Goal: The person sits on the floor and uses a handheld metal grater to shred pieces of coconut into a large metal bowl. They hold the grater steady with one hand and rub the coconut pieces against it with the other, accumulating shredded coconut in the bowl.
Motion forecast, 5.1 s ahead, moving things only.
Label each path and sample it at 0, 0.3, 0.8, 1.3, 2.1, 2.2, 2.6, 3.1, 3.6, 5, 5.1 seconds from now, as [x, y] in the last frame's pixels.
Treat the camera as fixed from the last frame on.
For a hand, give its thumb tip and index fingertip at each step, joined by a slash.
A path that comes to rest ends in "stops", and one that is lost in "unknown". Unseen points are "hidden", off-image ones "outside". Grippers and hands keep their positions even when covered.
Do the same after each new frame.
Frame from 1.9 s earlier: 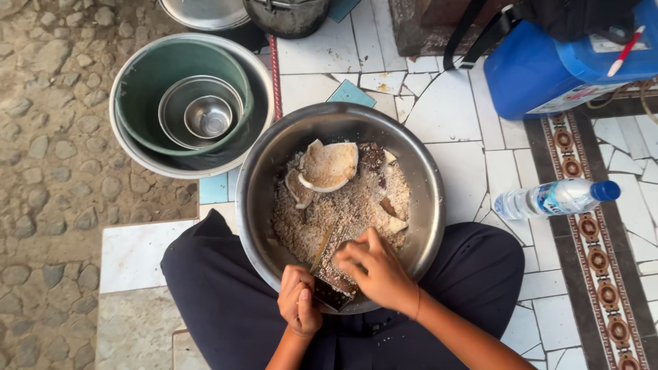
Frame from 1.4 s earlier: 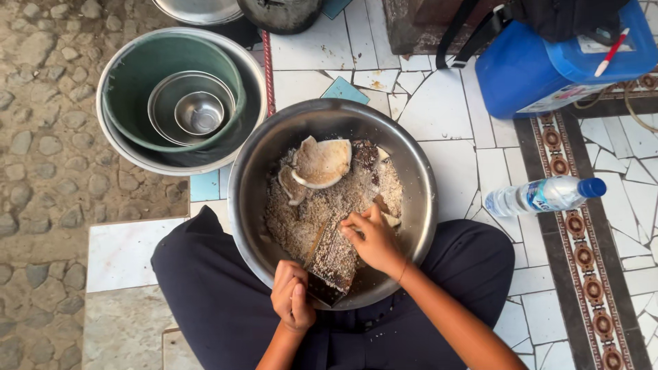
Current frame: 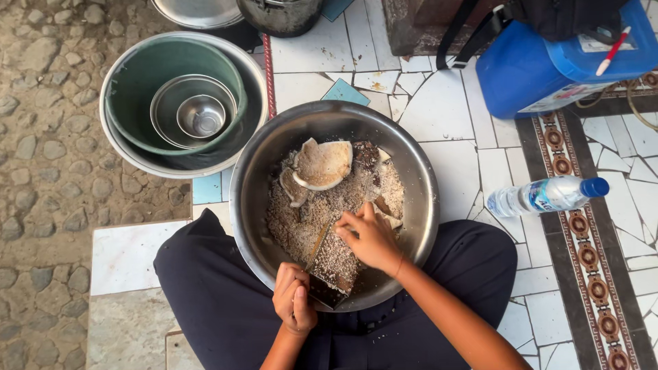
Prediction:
small flat coconut piece: [353, 233] [354, 229] [356, 222] [357, 229] [358, 240] [357, 242] [363, 260] [362, 255] [361, 251] [360, 236] [356, 233]
right hand: [335, 232]/[340, 229] [337, 250]/[343, 247] [339, 221]/[344, 220] [336, 246]/[338, 244] [357, 222]/[366, 223] [359, 224]/[366, 225] [357, 236]/[363, 238] [355, 242]/[359, 247] [360, 225]/[362, 230] [355, 217]/[359, 219] [347, 229]/[352, 218]

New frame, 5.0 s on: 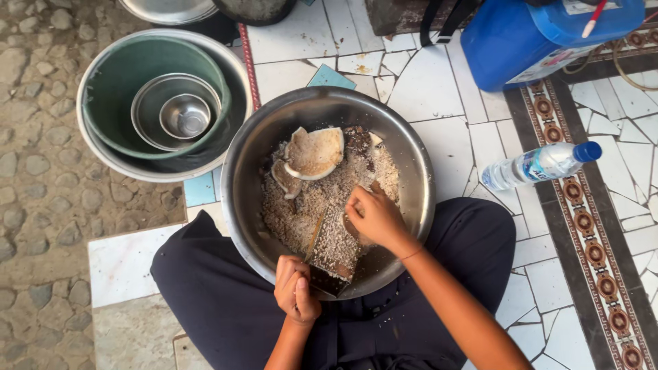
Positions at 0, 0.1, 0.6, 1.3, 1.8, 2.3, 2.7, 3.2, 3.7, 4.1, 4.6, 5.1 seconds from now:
flat metal grater: [333, 254] [333, 253] [331, 257] [328, 258] [326, 258] [329, 257] [329, 258] [328, 257] [324, 260] [321, 258] [321, 263] [328, 257]
small flat coconut piece: [356, 224] [352, 221] [350, 245] [342, 249] [344, 266] [349, 241] [351, 236] [350, 235] [348, 258] [340, 266] [334, 272] [348, 244]
right hand: [349, 205]/[354, 207] [342, 217]/[346, 206] [339, 211]/[348, 229] [334, 220]/[344, 233] [343, 240]/[351, 252] [345, 212]/[351, 224] [348, 208]/[353, 221] [345, 210]/[353, 220] [343, 230]/[350, 242] [335, 235]/[344, 245] [328, 242]/[340, 253] [340, 219]/[348, 229]

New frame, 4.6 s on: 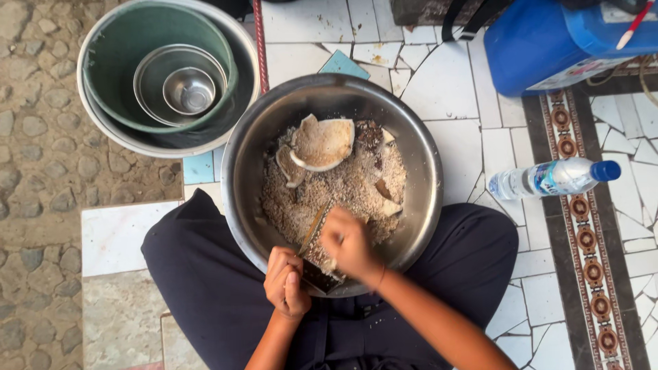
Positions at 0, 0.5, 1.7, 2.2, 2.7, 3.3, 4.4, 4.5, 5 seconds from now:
small flat coconut piece: [334, 263] [350, 236] [363, 209] [362, 202] [356, 220] [344, 237] [335, 241] [346, 230] [351, 207]
right hand: [331, 232]/[342, 244] [345, 209]/[352, 221] [373, 207]/[368, 205] [361, 195]/[363, 198] [351, 222]/[349, 221] [345, 240]/[344, 236] [334, 238]/[340, 238] [340, 222]/[344, 225] [348, 205]/[349, 205]

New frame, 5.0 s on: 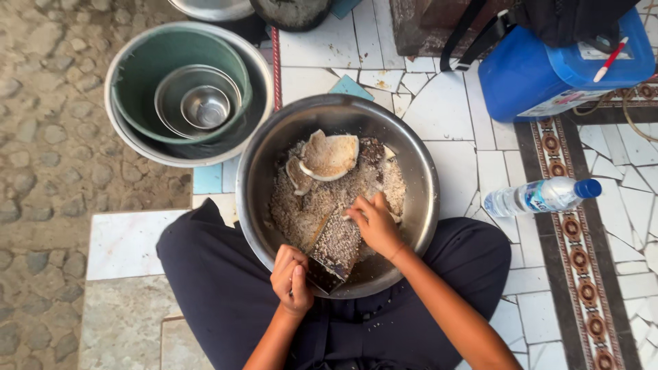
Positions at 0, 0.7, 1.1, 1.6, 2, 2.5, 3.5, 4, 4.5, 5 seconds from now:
small flat coconut piece: [351, 216] [346, 239] [347, 242] [358, 225] [358, 222] [331, 252] [353, 237] [338, 260] [355, 232] [352, 232]
right hand: [348, 214]/[349, 215] [345, 234]/[350, 234] [348, 238]/[350, 240] [355, 224]/[358, 223] [353, 216]/[356, 216] [332, 239]/[335, 240] [352, 230]/[353, 231] [347, 255]/[350, 254] [355, 232]/[356, 234] [349, 228]/[351, 229]

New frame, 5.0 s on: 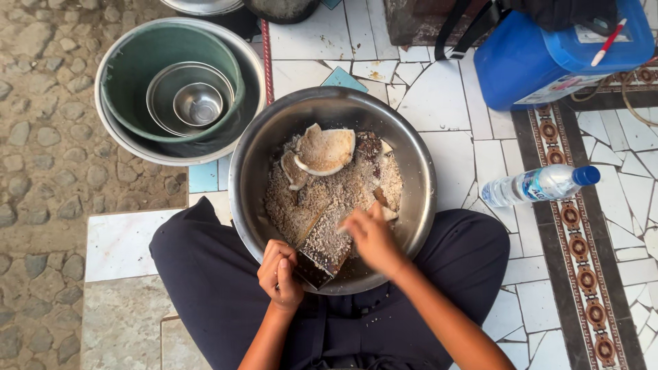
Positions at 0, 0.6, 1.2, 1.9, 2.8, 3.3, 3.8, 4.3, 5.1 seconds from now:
flat metal grater: [325, 248] [320, 249] [325, 249] [334, 250] stops
small flat coconut piece: [347, 227] [328, 244] [352, 241] [352, 247] [354, 250] [352, 248] hidden hidden hidden
left hand: [286, 257]/[292, 267] [288, 258]/[293, 267] [291, 259]/[295, 268] [314, 271]/[312, 275] [332, 283]/[325, 285] [331, 284]/[324, 285] [332, 281]/[326, 282] [328, 278]/[321, 282] [322, 276]/[317, 279]
right hand: [343, 223]/[345, 225] [326, 242]/[329, 243] [352, 226]/[354, 222] [354, 225]/[360, 228] [359, 228]/[362, 232] [356, 227]/[359, 229] [356, 215]/[358, 223] [349, 209]/[349, 206] [350, 215]/[353, 219]

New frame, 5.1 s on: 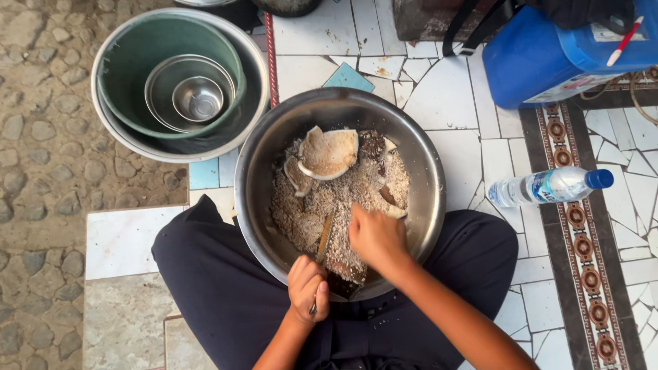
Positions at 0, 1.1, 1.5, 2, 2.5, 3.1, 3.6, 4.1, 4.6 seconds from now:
small flat coconut piece: hidden [364, 209] [366, 228] [359, 228] [354, 242] [363, 233] [359, 239] [355, 248] [360, 238]
left hand: [329, 280]/[323, 283] [319, 275]/[316, 280] [316, 273]/[314, 280] [315, 273]/[313, 282] [312, 272]/[312, 281] [314, 271]/[314, 280] [317, 274]/[315, 282] [312, 272]/[312, 280] [286, 261]/[291, 263]
right hand: [356, 216]/[359, 219] [354, 201]/[357, 198] [369, 204]/[371, 216] [355, 206]/[365, 222] [357, 222]/[368, 235] [363, 228]/[369, 215] [372, 234]/[356, 231] stops

